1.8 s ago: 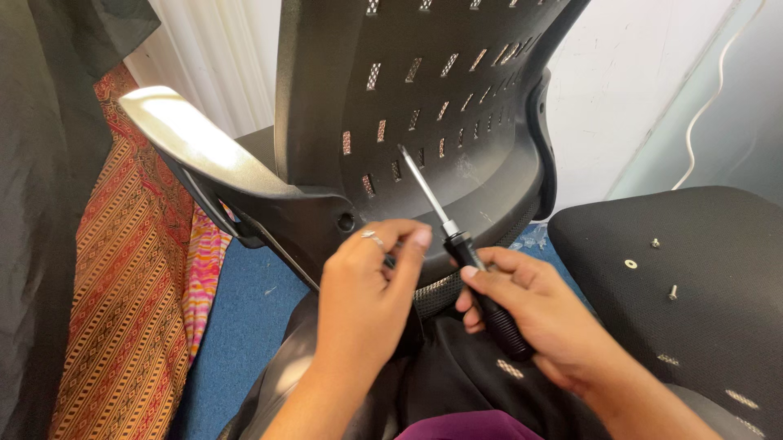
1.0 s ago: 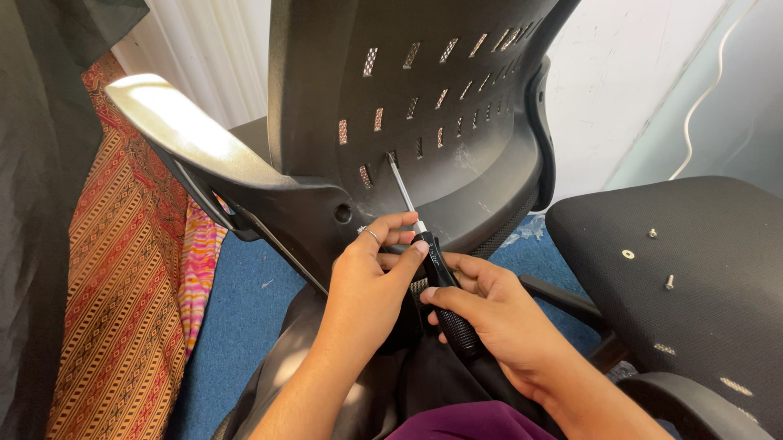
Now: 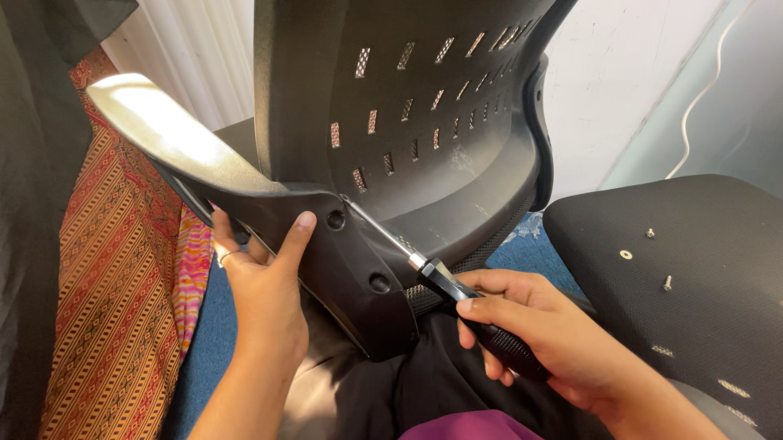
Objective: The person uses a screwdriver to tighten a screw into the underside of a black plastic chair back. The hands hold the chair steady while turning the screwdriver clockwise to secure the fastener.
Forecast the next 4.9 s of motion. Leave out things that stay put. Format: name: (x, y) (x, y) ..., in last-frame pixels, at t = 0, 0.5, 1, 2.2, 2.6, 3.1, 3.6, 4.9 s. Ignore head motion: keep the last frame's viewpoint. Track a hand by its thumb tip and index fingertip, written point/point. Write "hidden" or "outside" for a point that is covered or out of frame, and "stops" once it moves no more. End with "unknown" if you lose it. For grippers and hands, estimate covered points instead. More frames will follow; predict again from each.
black-handled screwdriver: (445, 284) (467, 284) (447, 281) (449, 280) (447, 280) (446, 272) (447, 266) (448, 279)
left hand: (310, 221)/(224, 202) (308, 226)/(243, 200) (312, 222)/(161, 181) (336, 234)/(259, 158) (336, 234)/(258, 159) (328, 219)/(255, 154) (321, 218)/(254, 163) (326, 222)/(258, 165)
right hand: (465, 298)/(435, 287) (496, 309)/(473, 290) (475, 306)/(450, 286) (472, 297)/(444, 281) (478, 278)/(443, 291) (490, 267)/(474, 291) (473, 265)/(472, 292) (467, 270)/(451, 323)

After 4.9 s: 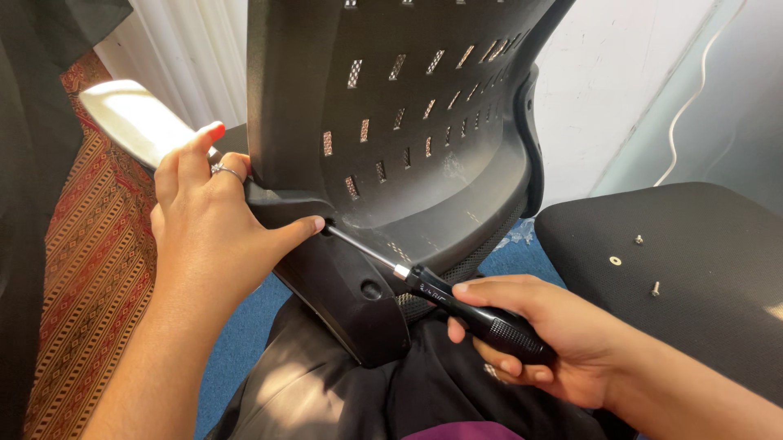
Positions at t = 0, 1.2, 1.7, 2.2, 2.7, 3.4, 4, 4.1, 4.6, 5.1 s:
black-handled screwdriver: (437, 290) (440, 273) (432, 280) (434, 281) (438, 263) (435, 262) (433, 266) (431, 270) (438, 284) (431, 276)
right hand: (456, 280)/(440, 334) (470, 259)/(452, 323) (456, 284)/(444, 321) (442, 300)/(438, 288) (477, 297)/(459, 259) (456, 290)/(434, 259) (459, 306)/(424, 249) (470, 305)/(435, 255) (458, 279)/(408, 263) (441, 289)/(421, 257)

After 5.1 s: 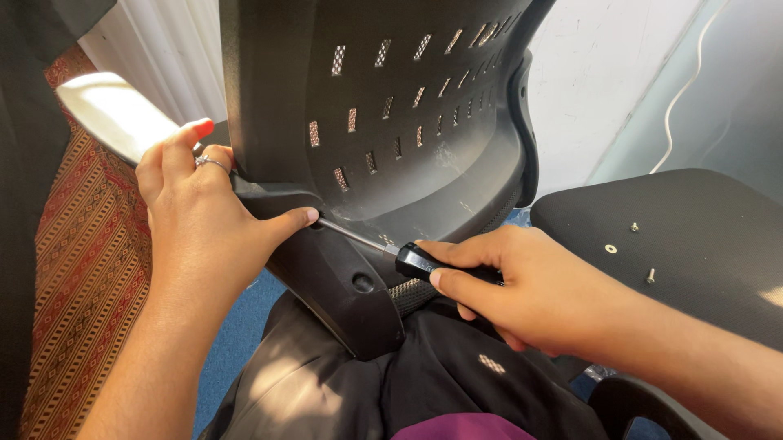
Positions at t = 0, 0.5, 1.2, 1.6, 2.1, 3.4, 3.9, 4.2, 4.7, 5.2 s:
black-handled screwdriver: (428, 266) (421, 272) (433, 280) (434, 254) (433, 258) (436, 255) (437, 264) (434, 262) (441, 255) (436, 262)
left hand: (307, 221)/(240, 176) (309, 221)/(240, 174) (310, 218)/(241, 166) (307, 221)/(240, 173) (309, 219)/(240, 167) (311, 224)/(239, 172) (310, 222)/(240, 173) (308, 224)/(240, 175) (332, 228)/(316, 249) (353, 217)/(377, 226)
right hand: (438, 279)/(418, 248) (440, 315)/(424, 250) (455, 277)/(418, 267) (450, 276)/(429, 233) (484, 289)/(435, 246) (478, 265)/(441, 241) (463, 283)/(431, 253) (464, 303)/(435, 247) (485, 255)/(447, 240) (451, 289)/(436, 255)

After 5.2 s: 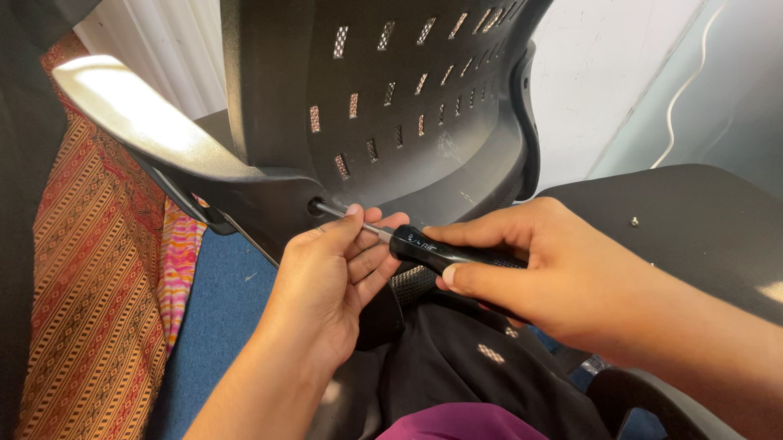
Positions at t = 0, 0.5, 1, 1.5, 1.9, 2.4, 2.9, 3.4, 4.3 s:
left hand: (350, 209)/(374, 218) (345, 207)/(368, 214) (254, 157)/(169, 126) (297, 190)/(227, 155) (297, 189)/(236, 160) (296, 188)/(243, 156) stops
right hand: (449, 280)/(433, 246) (492, 207)/(454, 250) (463, 277)/(442, 253) (454, 287)/(427, 235) (459, 299)/(435, 235) (482, 259)/(441, 236) (477, 263)/(431, 257) (467, 251)/(425, 238) (463, 317)/(425, 249)

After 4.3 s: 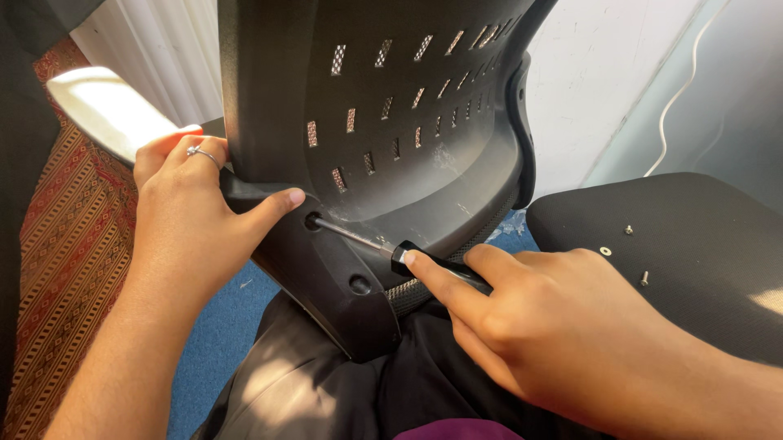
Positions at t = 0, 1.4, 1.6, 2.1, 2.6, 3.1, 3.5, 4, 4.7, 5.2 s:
black-handled screwdriver: (429, 266) (438, 252) (432, 264) (434, 261) (444, 249) (439, 261) (435, 269) (441, 244) (444, 229) (437, 255)
left hand: (295, 198)/(241, 161) (296, 198)/(237, 162) (297, 198)/(242, 161) (302, 211)/(230, 163) (324, 237)/(217, 151) (319, 237)/(218, 155) (305, 235)/(219, 154) (311, 231)/(223, 154) stops
right hand: (463, 328)/(426, 259) (470, 284)/(447, 244) (458, 304)/(421, 246) (470, 314)/(426, 253) (510, 227)/(451, 232) (481, 234)/(436, 244) (459, 308)/(417, 251) (483, 258)/(459, 220) (498, 200)/(476, 221) (483, 306)/(452, 262)

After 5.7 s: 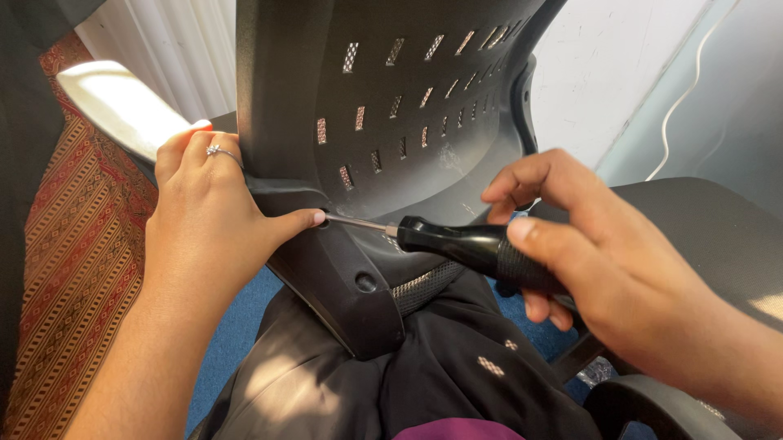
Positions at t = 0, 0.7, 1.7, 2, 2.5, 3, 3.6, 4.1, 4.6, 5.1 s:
black-handled screwdriver: (445, 240) (456, 238) (449, 256) (449, 254) (446, 265) (437, 266) (446, 249) (438, 249) (445, 262) (446, 263)
left hand: (318, 227)/(228, 154) (318, 224)/(228, 145) (347, 215)/(373, 223) (342, 216)/(375, 219) (340, 210)/(377, 220) (338, 214)/(356, 224) (339, 209)/(358, 217) (330, 210)/(354, 213) (334, 209)/(362, 218) (272, 194)/(184, 159)
right hand: (526, 230)/(501, 199) (513, 281)/(481, 214) (514, 274)/(508, 253) (533, 256)/(522, 290) (495, 321)/(499, 246) (513, 346)/(466, 298) (511, 271)/(516, 254) (491, 313)/(490, 242) (503, 238)/(480, 285) (491, 266)/(501, 307)

